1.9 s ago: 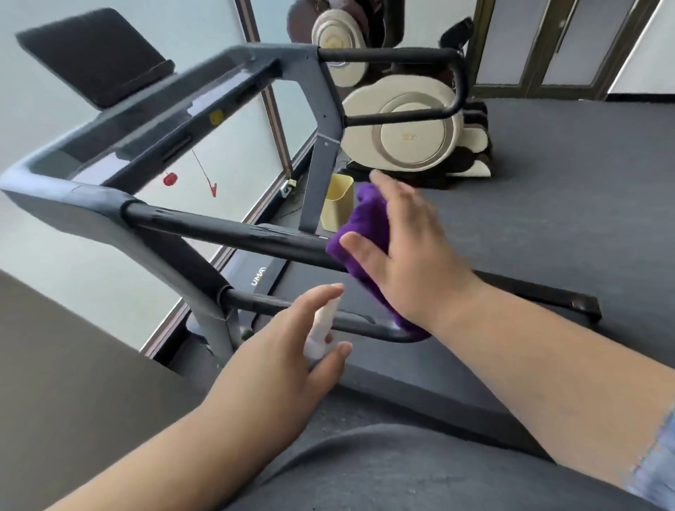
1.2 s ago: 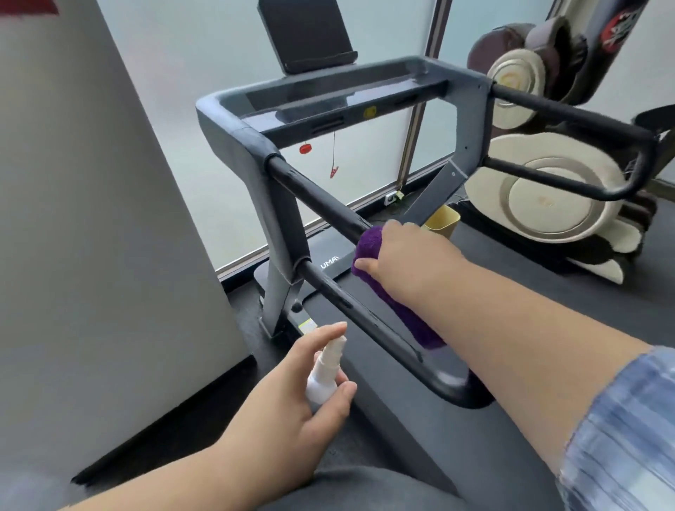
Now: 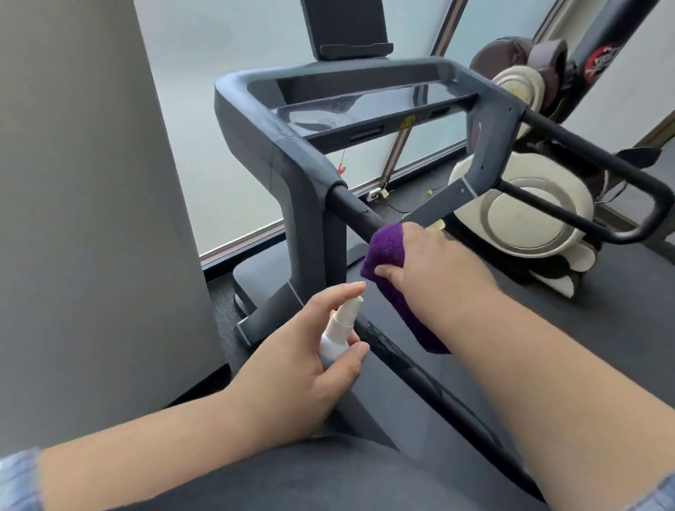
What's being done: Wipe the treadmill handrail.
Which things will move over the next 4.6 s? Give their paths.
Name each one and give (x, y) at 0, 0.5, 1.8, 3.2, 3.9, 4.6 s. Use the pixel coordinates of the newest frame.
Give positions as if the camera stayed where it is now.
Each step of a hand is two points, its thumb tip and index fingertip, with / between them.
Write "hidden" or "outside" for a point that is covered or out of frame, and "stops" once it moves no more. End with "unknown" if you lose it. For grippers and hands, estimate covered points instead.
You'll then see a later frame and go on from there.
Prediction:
purple cloth: (386, 253) (333, 207) (332, 202) (536, 378) (612, 480) outside
small white spray bottle: (336, 335) (301, 303) (305, 302) outside outside outside
left hand: (363, 351)/(367, 290) (322, 317)/(334, 264) (324, 316)/(339, 264) outside/(619, 488) outside outside
right hand: (373, 265)/(404, 242) (322, 223)/(353, 193) (310, 212)/(354, 194) (529, 387)/(547, 359) (615, 490)/(631, 439) outside

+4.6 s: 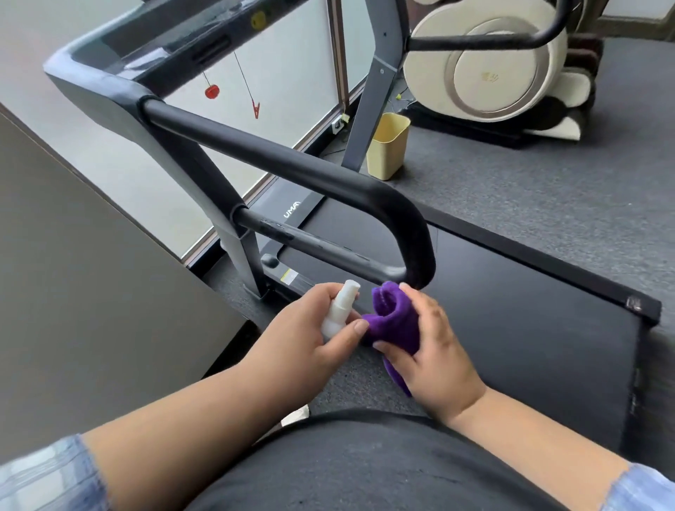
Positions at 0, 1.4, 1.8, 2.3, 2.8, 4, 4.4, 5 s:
purple cloth: (392, 318) (263, 221) (251, 221) (249, 220) (254, 223) (297, 239) (351, 265) (351, 266)
small white spray bottle: (337, 314) (243, 191) (211, 201) (175, 219) (176, 226) (215, 210) (250, 234) (226, 231)
left hand: (365, 325)/(360, 303) (243, 204)/(243, 196) (221, 207)/(220, 197) (192, 229)/(184, 194) (191, 235)/(187, 204) (228, 227)/(231, 190) (259, 254)/(271, 217) (237, 248)/(244, 213)
right hand: (374, 337)/(402, 283) (278, 216)/(289, 204) (239, 232)/(253, 201) (238, 235)/(263, 213) (242, 234)/(267, 217) (277, 244)/(306, 237) (356, 289)/(363, 244) (337, 284)/(367, 253)

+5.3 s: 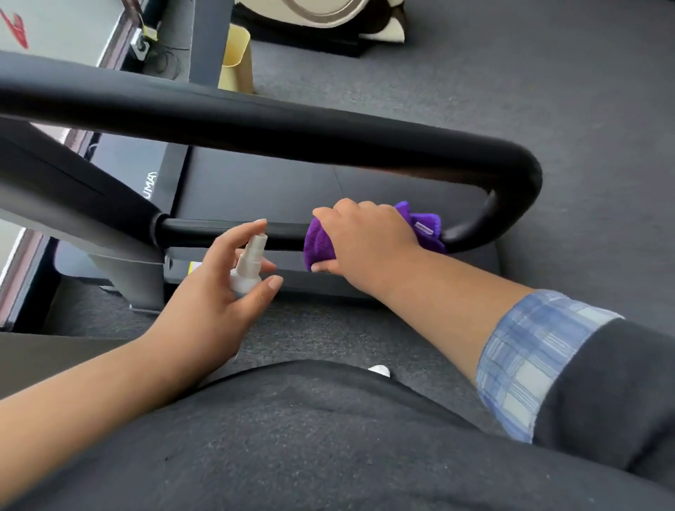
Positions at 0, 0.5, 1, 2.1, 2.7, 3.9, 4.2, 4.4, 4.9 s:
purple cloth: (320, 244) (385, 245) (411, 248) (324, 242) (207, 237) (251, 210) (269, 217) (319, 225) (369, 245)
small white spray bottle: (248, 268) (286, 267) (294, 258) (174, 288) (149, 291) (90, 311) (182, 289) (233, 293) (356, 326)
left hand: (279, 285)/(267, 229) (313, 288)/(304, 229) (321, 281)/(312, 218) (212, 297)/(188, 242) (190, 299)/(160, 244) (141, 315)/(98, 260) (224, 298)/(202, 239) (266, 307)/(257, 249) (383, 338)/(379, 283)
right hand: (312, 268)/(328, 219) (413, 244)/(394, 216) (435, 249)/(419, 243) (321, 278)/(329, 214) (220, 261)/(211, 210) (168, 252)/(173, 214) (195, 225)/(192, 216) (241, 243)/(240, 218) (383, 259)/(386, 224)

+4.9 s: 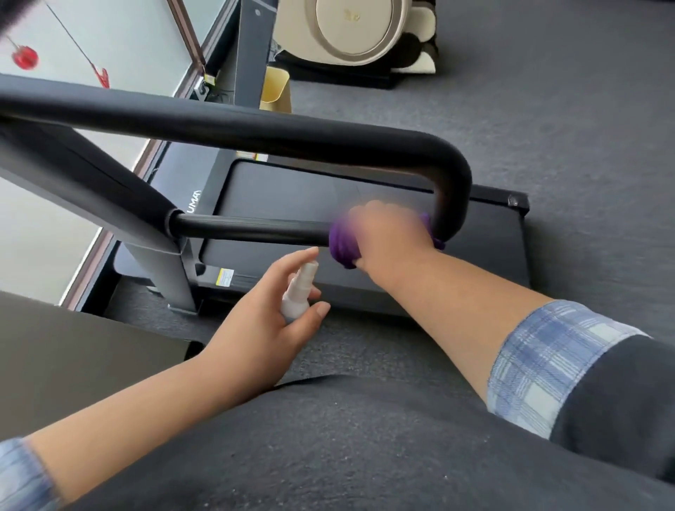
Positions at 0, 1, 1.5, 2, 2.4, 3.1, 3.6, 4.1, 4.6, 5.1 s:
purple cloth: (344, 240) (319, 221) (184, 229) (326, 240) (322, 244) (252, 224) (245, 235) (331, 244) (266, 319) (291, 327)
small white spray bottle: (297, 294) (145, 294) (141, 289) (277, 292) (249, 310) (109, 276) (194, 251) (197, 247) (195, 225) (237, 222)
left hand: (326, 310)/(318, 257) (180, 306)/(158, 257) (173, 309)/(164, 257) (300, 314)/(301, 259) (277, 323)/(271, 274) (142, 292)/(127, 241) (217, 268)/(213, 220) (224, 254)/(204, 207) (208, 237)/(199, 202) (247, 233)/(243, 198)
right hand: (357, 255)/(359, 221) (241, 250)/(252, 218) (202, 230)/(203, 204) (324, 256)/(342, 220) (317, 256)/(330, 205) (167, 245)/(180, 194) (248, 249)/(256, 218) (332, 263)/(322, 222) (263, 341)/(247, 288) (296, 345)/(272, 292)

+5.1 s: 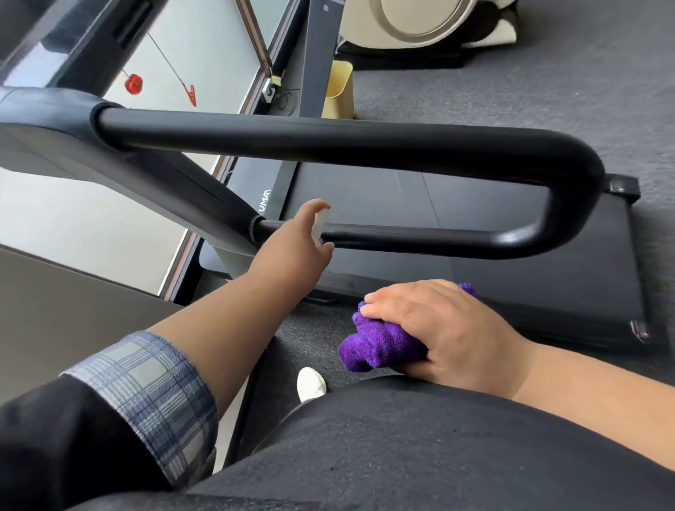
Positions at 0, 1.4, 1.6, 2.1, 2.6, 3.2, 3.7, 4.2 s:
purple cloth: (380, 343) (432, 351) (422, 352) (417, 248) (420, 247) (365, 243) (264, 236) (292, 238)
small white spray bottle: (317, 229) (335, 243) (330, 236) (323, 272) (296, 303) (275, 295) (227, 289) (222, 281)
left hand: (327, 240)/(323, 204) (343, 252)/(344, 221) (338, 246)/(335, 213) (339, 279)/(328, 239) (317, 309)/(298, 268) (297, 301)/(278, 263) (253, 298)/(235, 258) (240, 292)/(234, 250)
right hand: (384, 361)/(361, 307) (432, 373)/(413, 316) (421, 372)/(404, 315) (415, 258)/(418, 197) (425, 275)/(423, 215) (366, 268)/(369, 215) (263, 255)/(277, 220) (292, 258)/(302, 221)

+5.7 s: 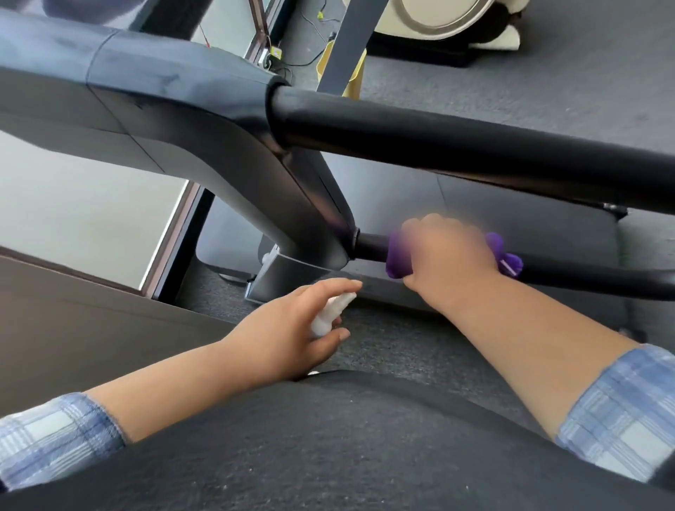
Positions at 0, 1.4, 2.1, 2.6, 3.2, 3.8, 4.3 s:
purple cloth: (400, 254) (411, 260) (444, 260) (359, 251) (461, 266) (593, 280) (614, 301)
small white spray bottle: (328, 316) (343, 321) (313, 303) (328, 316) (433, 325) (589, 345) (619, 362)
left hand: (346, 333)/(358, 282) (359, 346)/(381, 297) (331, 329)/(346, 279) (341, 345)/(367, 293) (438, 354)/(482, 307) (601, 370)/(639, 313) (636, 382)/(667, 326)
right hand: (406, 277)/(416, 244) (416, 281)/(426, 243) (346, 276)/(353, 228) (356, 264)/(365, 210) (466, 289)/(470, 240) (627, 292)/(605, 256) (641, 292)/(611, 240)

